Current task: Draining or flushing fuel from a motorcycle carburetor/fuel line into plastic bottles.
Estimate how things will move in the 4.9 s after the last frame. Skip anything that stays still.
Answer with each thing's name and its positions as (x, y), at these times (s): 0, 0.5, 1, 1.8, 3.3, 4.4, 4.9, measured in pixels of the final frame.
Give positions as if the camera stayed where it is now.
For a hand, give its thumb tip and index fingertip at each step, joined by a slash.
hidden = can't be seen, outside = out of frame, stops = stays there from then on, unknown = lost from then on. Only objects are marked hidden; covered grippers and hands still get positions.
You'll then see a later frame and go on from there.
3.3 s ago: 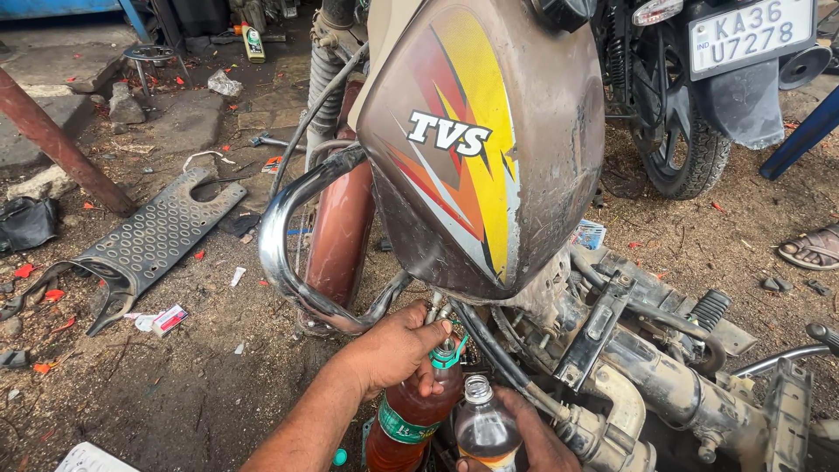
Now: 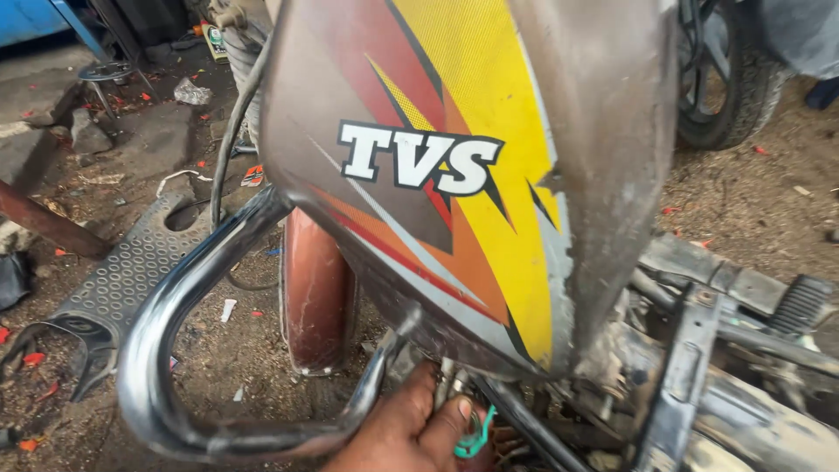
green-labelled plastic bottle of reddish fuel: (472, 452) outside outside outside outside stops
left hand: (463, 402)/(462, 371) (467, 415)/(474, 416) (469, 426)/(468, 419) (466, 419)/(468, 399) (461, 414)/(458, 415) (464, 417)/(450, 398) (466, 417)/(463, 418)

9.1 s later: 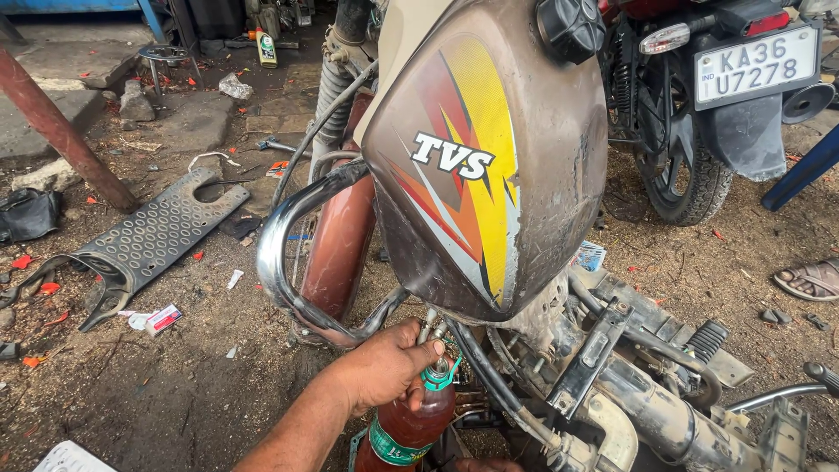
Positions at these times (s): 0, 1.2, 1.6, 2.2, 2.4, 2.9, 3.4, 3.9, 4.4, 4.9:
green bottle cap: hidden hidden hidden hidden outside outside outside outside outside (494, 435)
left hand: (441, 342)/(435, 353) (441, 342)/(439, 354) (440, 341)/(434, 352) (445, 348)/(439, 357) (446, 346)/(444, 351) (442, 348)/(427, 335) (442, 349)/(428, 336) (443, 349)/(421, 326) (445, 351)/(436, 346) (448, 348)/(440, 355)

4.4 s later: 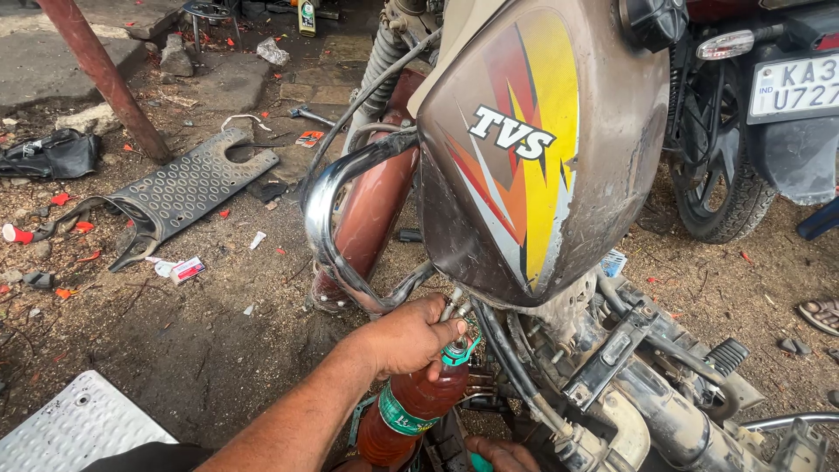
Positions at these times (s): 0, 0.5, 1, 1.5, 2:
green bottle cap: (480, 463) (498, 414) (468, 348) (464, 353) (458, 361)
right hand: (476, 459)/(477, 442) (493, 413)/(501, 386) (461, 356)/(480, 332) (458, 360)/(475, 338) (455, 366)/(467, 350)

